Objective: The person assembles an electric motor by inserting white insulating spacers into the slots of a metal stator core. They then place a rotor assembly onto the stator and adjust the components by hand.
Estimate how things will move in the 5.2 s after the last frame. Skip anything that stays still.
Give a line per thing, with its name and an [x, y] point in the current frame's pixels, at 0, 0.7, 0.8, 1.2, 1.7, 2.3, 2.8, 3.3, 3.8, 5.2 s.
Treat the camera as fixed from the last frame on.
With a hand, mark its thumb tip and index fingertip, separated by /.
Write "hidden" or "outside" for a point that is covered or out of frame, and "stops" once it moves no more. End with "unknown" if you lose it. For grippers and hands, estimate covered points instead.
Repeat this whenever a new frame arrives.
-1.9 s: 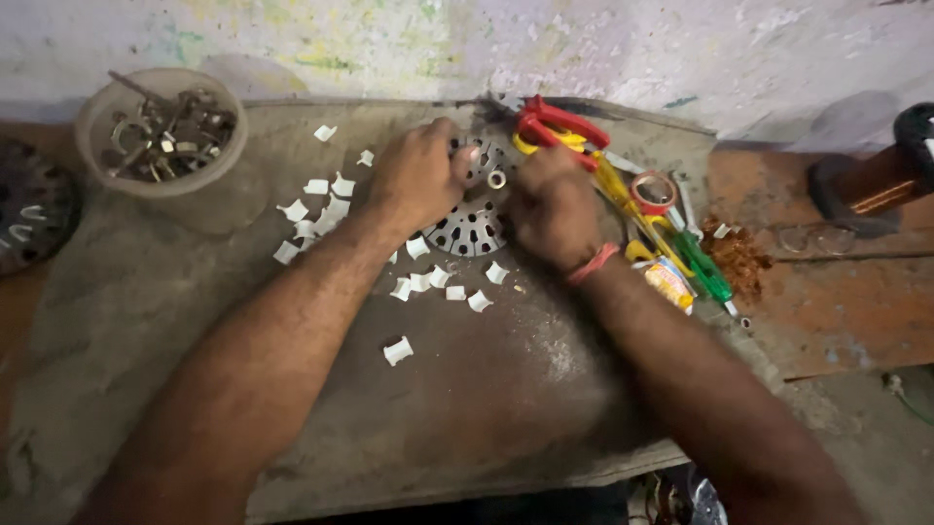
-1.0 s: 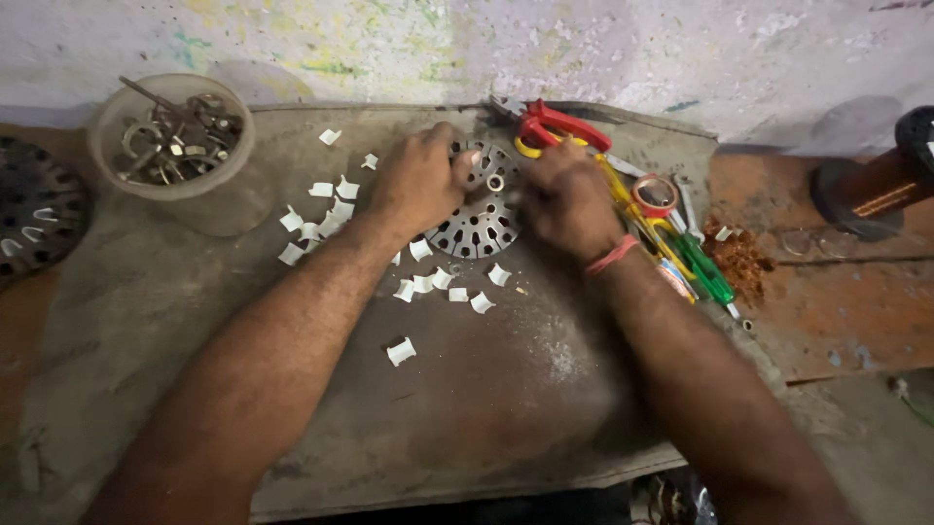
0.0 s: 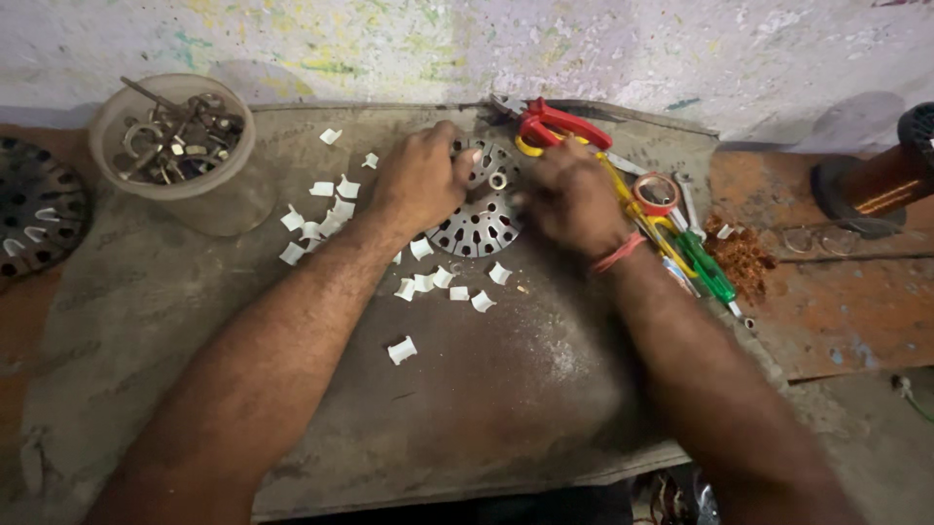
right hand: [514, 204]/[525, 188] [515, 201]/[523, 180] [506, 227]/[512, 208] [511, 234]/[519, 222] [523, 204]/[527, 185] [507, 200]/[516, 189] [511, 197]/[519, 193] [511, 193]/[516, 191] [494, 211]/[502, 198] [495, 225]/[500, 215]

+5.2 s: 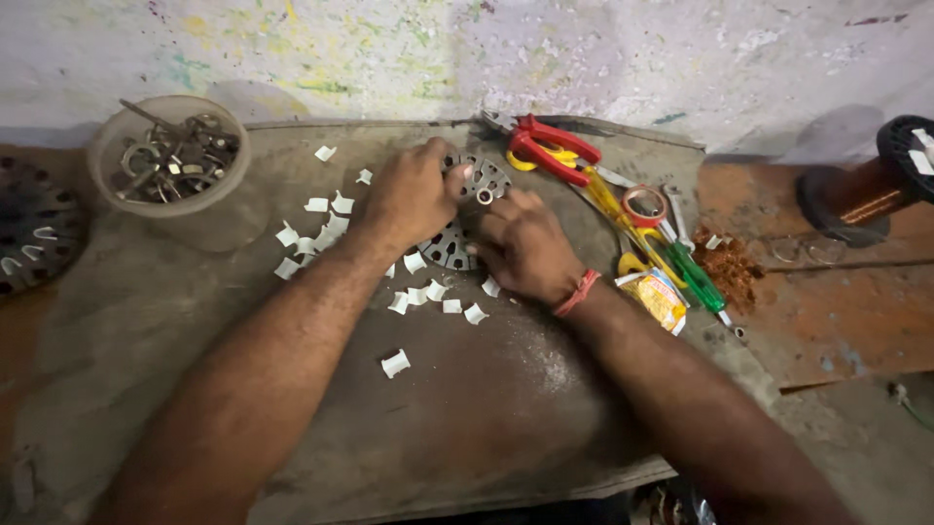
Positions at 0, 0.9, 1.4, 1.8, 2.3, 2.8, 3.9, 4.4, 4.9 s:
left hand: [463, 168]/[444, 155] [463, 168]/[444, 155] [460, 168]/[443, 158] [466, 179]/[470, 145] [437, 197]/[406, 153] [463, 167]/[437, 152] [460, 174]/[440, 156] stops
right hand: [484, 242]/[488, 232] [498, 213]/[506, 212] [492, 228]/[499, 226] [550, 166]/[571, 176] [544, 177]/[559, 178] [509, 203]/[518, 194] [492, 210]/[504, 205] [487, 231]/[501, 228] [498, 204]/[516, 198]

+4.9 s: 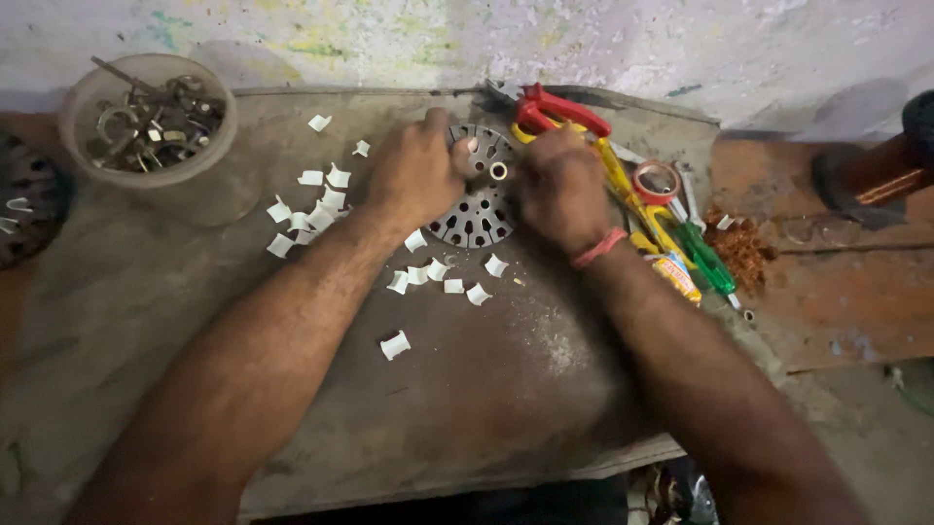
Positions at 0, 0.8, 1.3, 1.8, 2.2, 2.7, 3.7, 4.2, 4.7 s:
right hand: [510, 175]/[528, 169] [497, 205]/[504, 192] [507, 176]/[527, 173] [495, 207]/[509, 202] [488, 208]/[508, 195] [518, 163]/[524, 161] [521, 182]/[530, 172] [503, 205]/[515, 199] [519, 192]/[520, 184]

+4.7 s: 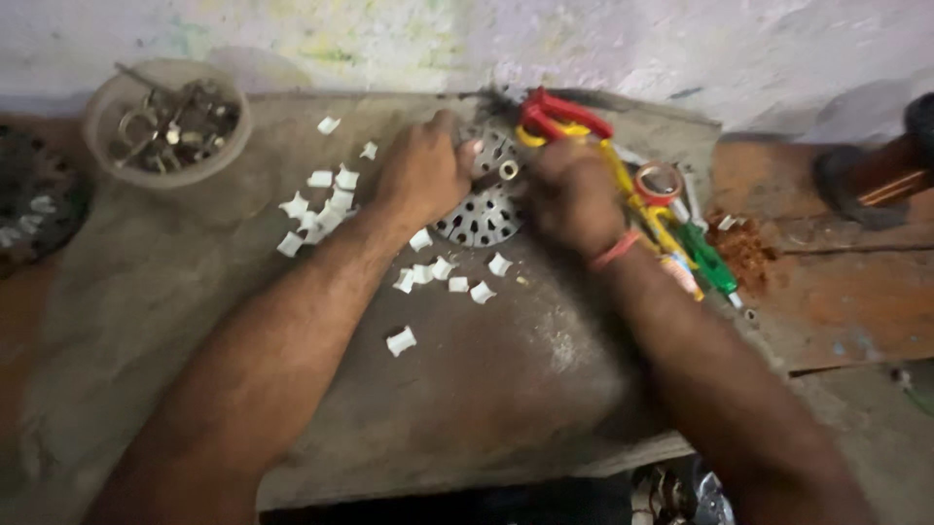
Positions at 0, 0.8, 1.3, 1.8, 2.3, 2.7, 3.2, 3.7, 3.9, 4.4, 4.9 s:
small green abrasive piece: hidden [550, 159] [548, 167] [523, 196] hidden hidden hidden hidden hidden hidden [535, 165]
left hand: [475, 147]/[455, 129] [460, 149]/[444, 135] [451, 173]/[439, 138] [481, 149]/[459, 125] [478, 149]/[458, 126] [480, 151]/[462, 124] [476, 153]/[454, 130] [479, 155]/[459, 130] [478, 154]/[460, 130] [478, 156]/[458, 131] [468, 139]/[454, 97]
right hand: [521, 198]/[522, 190] [557, 154]/[576, 157] [551, 158]/[567, 158] [532, 170]/[539, 165] [507, 208]/[518, 203] [504, 208]/[497, 194] [509, 197]/[505, 185] [508, 202]/[523, 197] [506, 215]/[511, 201] [521, 179]/[524, 168] [543, 156]/[562, 161]

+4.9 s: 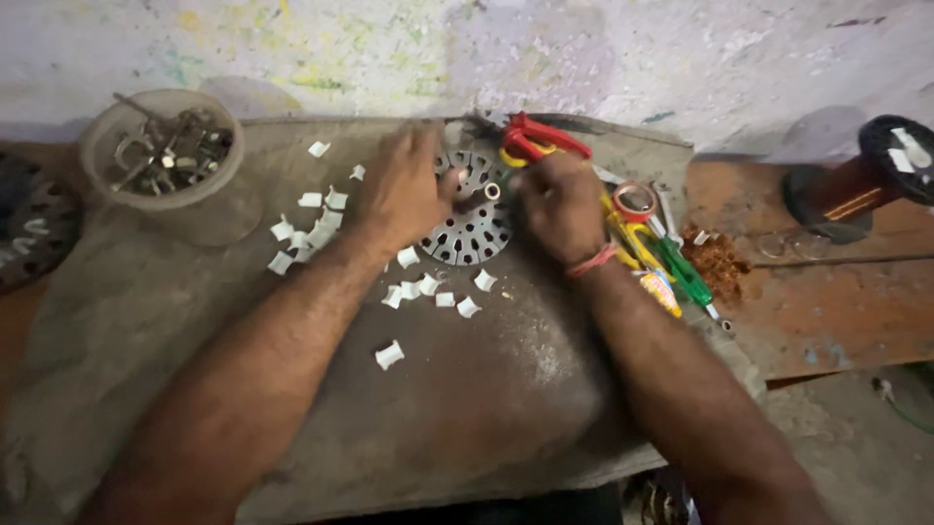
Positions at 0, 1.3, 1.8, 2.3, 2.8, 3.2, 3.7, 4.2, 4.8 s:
bare silver slotted stator core with shaft: [463, 209] [461, 206] [561, 194] [575, 200] stops
dark stator core with white slot inserts: [25, 222] hidden [434, 202] [434, 197] [435, 201] [429, 207] [441, 210] stops
small green abrasive piece: [518, 187] [492, 160] [594, 143] [528, 155] [506, 159] [493, 161] hidden hidden [465, 210]
right hand: [525, 177]/[544, 181] [506, 150]/[488, 164] [608, 127]/[597, 141] [518, 171]/[526, 165] [509, 186]/[506, 163] [502, 189]/[495, 162] [496, 194]/[491, 163] [472, 203]/[478, 147] [475, 192]/[476, 148]

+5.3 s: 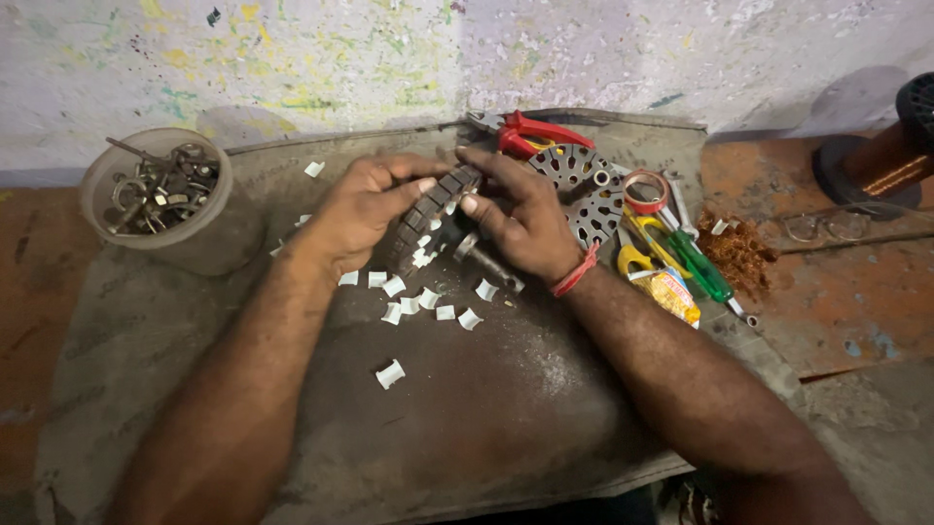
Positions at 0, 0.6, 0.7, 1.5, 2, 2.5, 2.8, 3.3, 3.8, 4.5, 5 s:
dark stator core with white slot inserts: [438, 222] [435, 224] [438, 223] [440, 227] [437, 230] [439, 230] [442, 232] [442, 233] [444, 232] [452, 237] [447, 241]
white insulating spacer: hidden hidden hidden hidden hidden [431, 187] [421, 204] hidden hidden hidden hidden
left hand: [429, 188]/[445, 175] [465, 198]/[462, 180] [457, 201]/[455, 187] [437, 186]/[451, 183] [439, 187]/[443, 195] [425, 181]/[417, 179] [422, 191]/[422, 183] [435, 207]/[438, 192] [447, 213]/[458, 190] [450, 220]/[463, 196] [455, 227]/[467, 204]
right hand: [468, 206]/[462, 155] [465, 207]/[455, 157] [468, 207]/[458, 160] [464, 211]/[460, 160] [459, 216]/[461, 163] [466, 217]/[462, 166] [465, 217]/[465, 165] [469, 216]/[467, 168] [470, 229]/[471, 164] [475, 237]/[478, 179] [476, 231]/[474, 186]

